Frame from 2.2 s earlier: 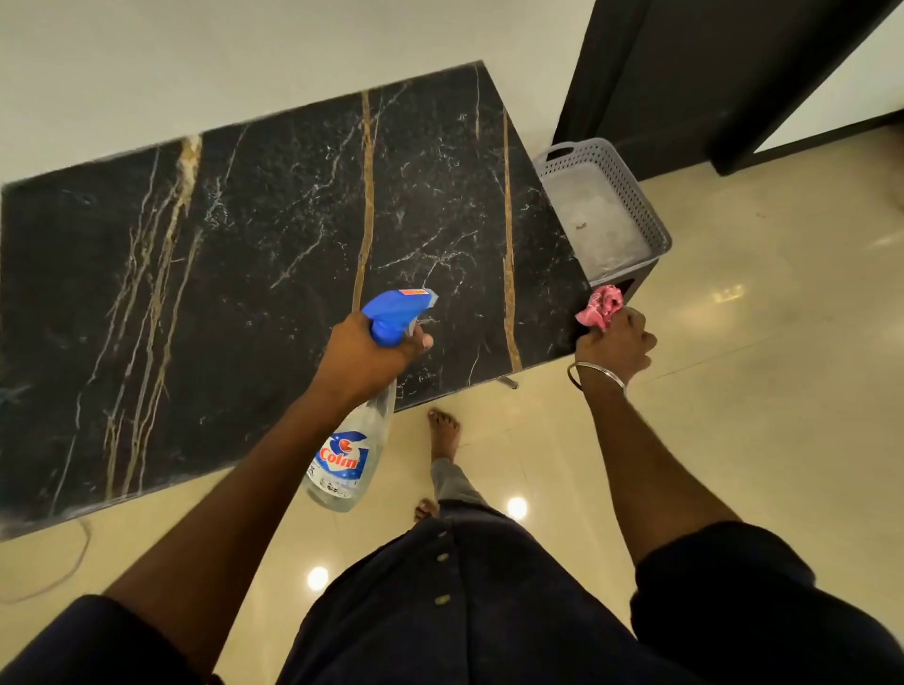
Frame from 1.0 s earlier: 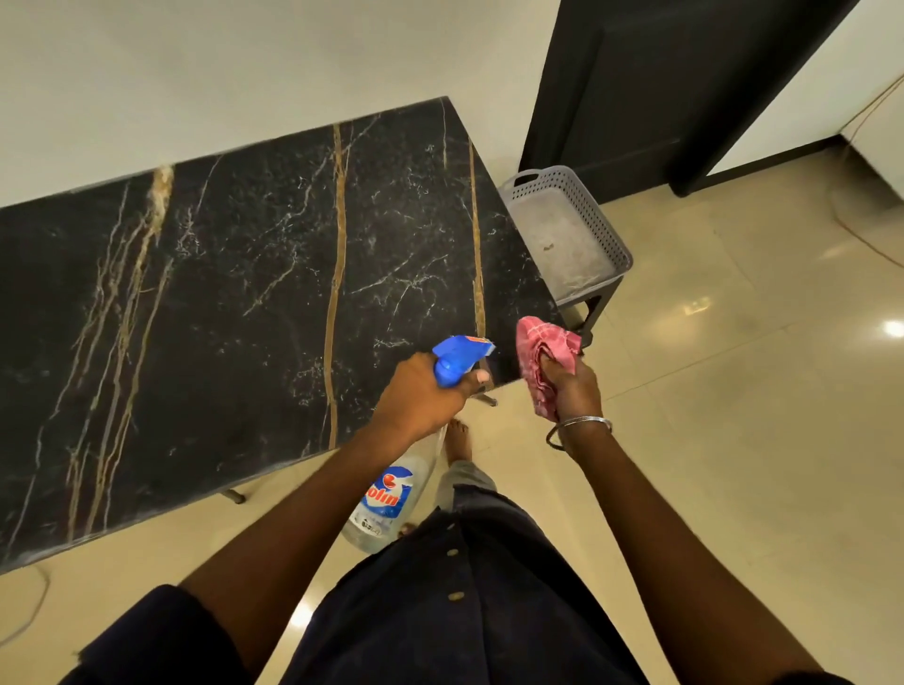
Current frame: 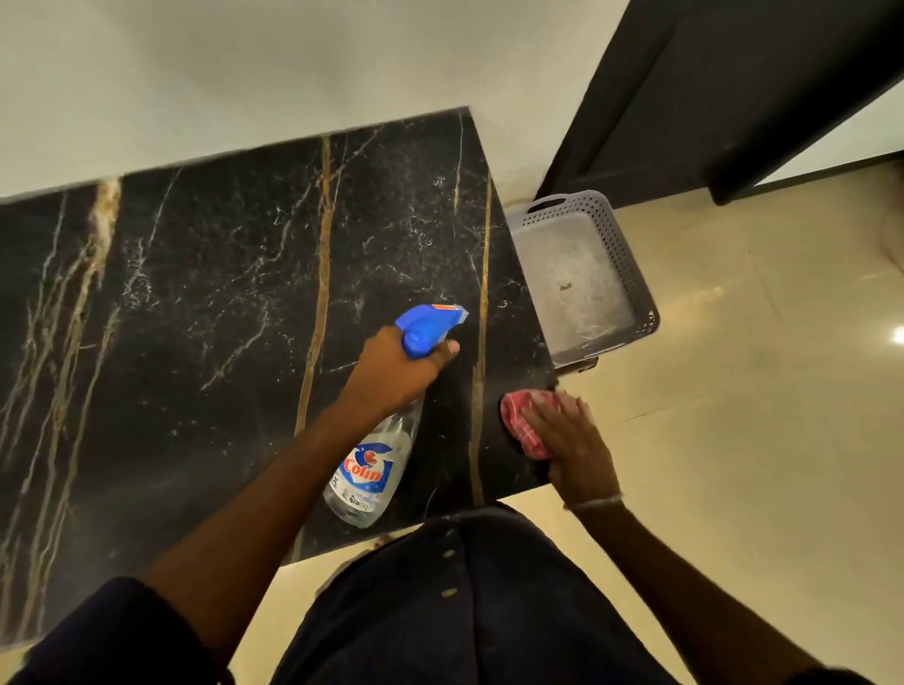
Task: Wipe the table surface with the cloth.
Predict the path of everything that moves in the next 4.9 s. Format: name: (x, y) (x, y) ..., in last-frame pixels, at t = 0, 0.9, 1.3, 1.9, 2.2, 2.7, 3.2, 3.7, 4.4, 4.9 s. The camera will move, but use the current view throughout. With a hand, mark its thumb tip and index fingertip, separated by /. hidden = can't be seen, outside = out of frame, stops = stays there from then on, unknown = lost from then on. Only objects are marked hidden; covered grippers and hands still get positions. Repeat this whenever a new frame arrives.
clear spray bottle with blue nozzle: (391, 421) (377, 368) (377, 320) (331, 255) (256, 258) (122, 270) (163, 257) (133, 263) outside outside
pink cloth: (528, 421) (475, 270) (490, 308) (430, 125) (428, 125) (218, 157) (398, 130) (361, 132) (173, 175) (139, 173)
left hand: (453, 341)/(440, 340) (432, 291)/(415, 296) (429, 251)/(410, 258) (373, 183)/(355, 195) (291, 181)/(278, 193) (164, 187)/(154, 206) (209, 179)/(199, 199) (175, 183)/(161, 194) outside outside
right hand: (549, 444)/(529, 400) (505, 294)/(479, 252) (513, 329)/(491, 292) (454, 152)/(437, 117) (441, 165)/(444, 123) (230, 186)/(233, 164) (421, 153)/(408, 117) (357, 171)/(383, 135) (194, 211)/(197, 175) (135, 209)/(164, 174)

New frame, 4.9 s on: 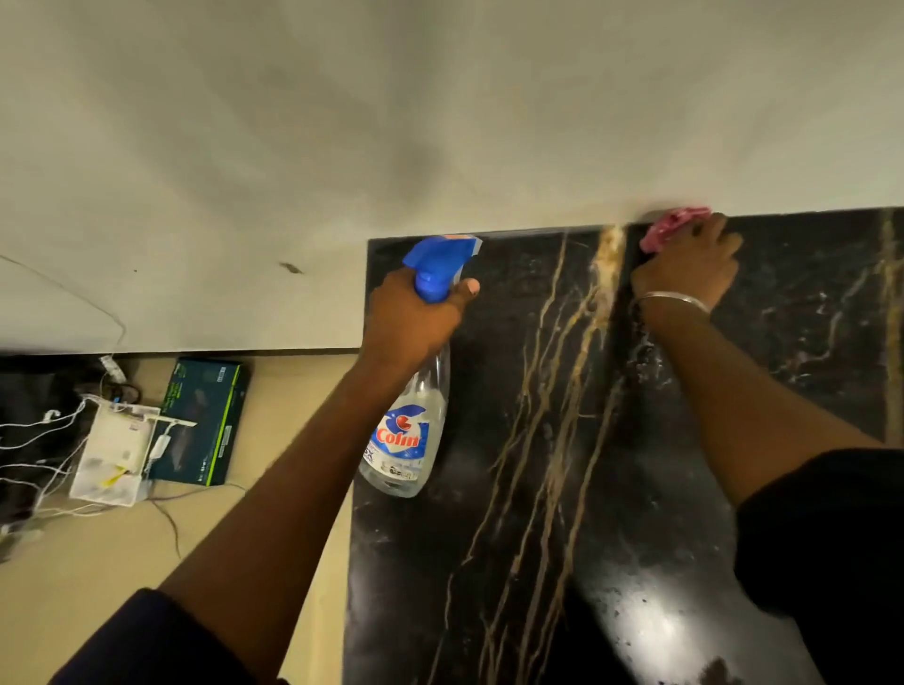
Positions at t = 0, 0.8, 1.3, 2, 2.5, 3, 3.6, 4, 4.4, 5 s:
clear spray bottle with blue nozzle: (417, 370) (210, 470) (252, 489) (227, 498) (289, 564) (252, 661) outside outside outside outside
pink cloth: (674, 229) (350, 332) (364, 414) (366, 301) (369, 454) (368, 348) (343, 664) outside outside outside
left hand: (471, 275)/(452, 283) (251, 371)/(243, 377) (294, 396)/(282, 400) (269, 400)/(256, 408) (331, 463)/(308, 468) (297, 553)/(283, 541) outside outside outside outside
right hand: (650, 266)/(702, 234) (376, 357)/(354, 318) (379, 426)/(358, 393) (381, 332)/(372, 285) (382, 490)/(372, 442) (389, 375)/(377, 336) outside/(344, 653) outside outside outside

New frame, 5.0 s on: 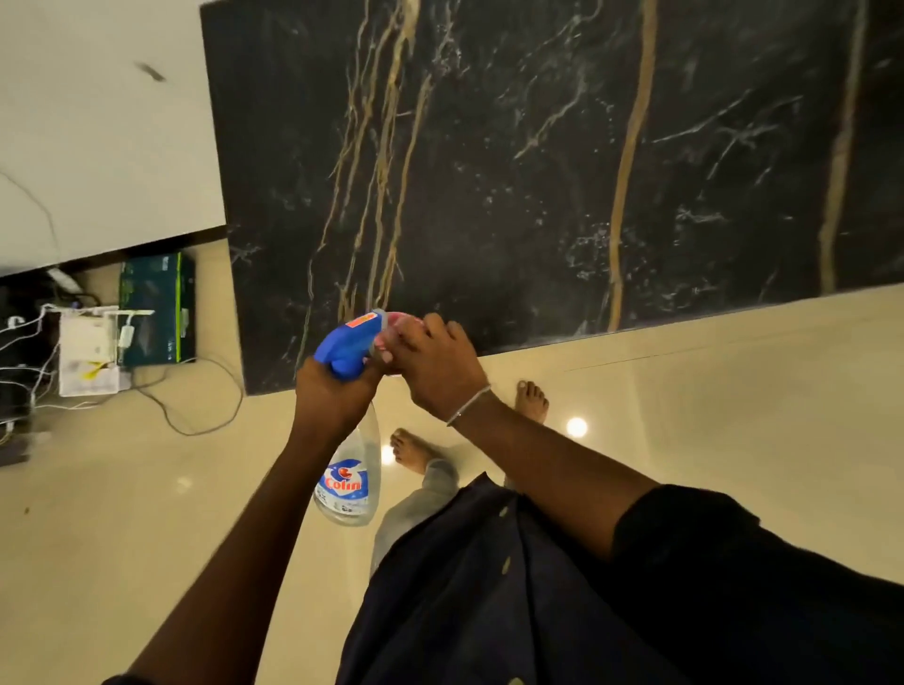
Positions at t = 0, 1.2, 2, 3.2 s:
clear spray bottle with blue nozzle: (347, 424) (510, 353) (536, 260) (339, 114)
pink cloth: (397, 329) (672, 268) (813, 145) (461, 152)
left hand: (383, 355)/(367, 345) (563, 283)/(547, 289) (572, 181)/(561, 175) (361, 39)/(359, 46)
right hand: (410, 375)/(393, 336) (681, 304)/(691, 259) (789, 180)/(835, 141) (463, 172)/(454, 150)

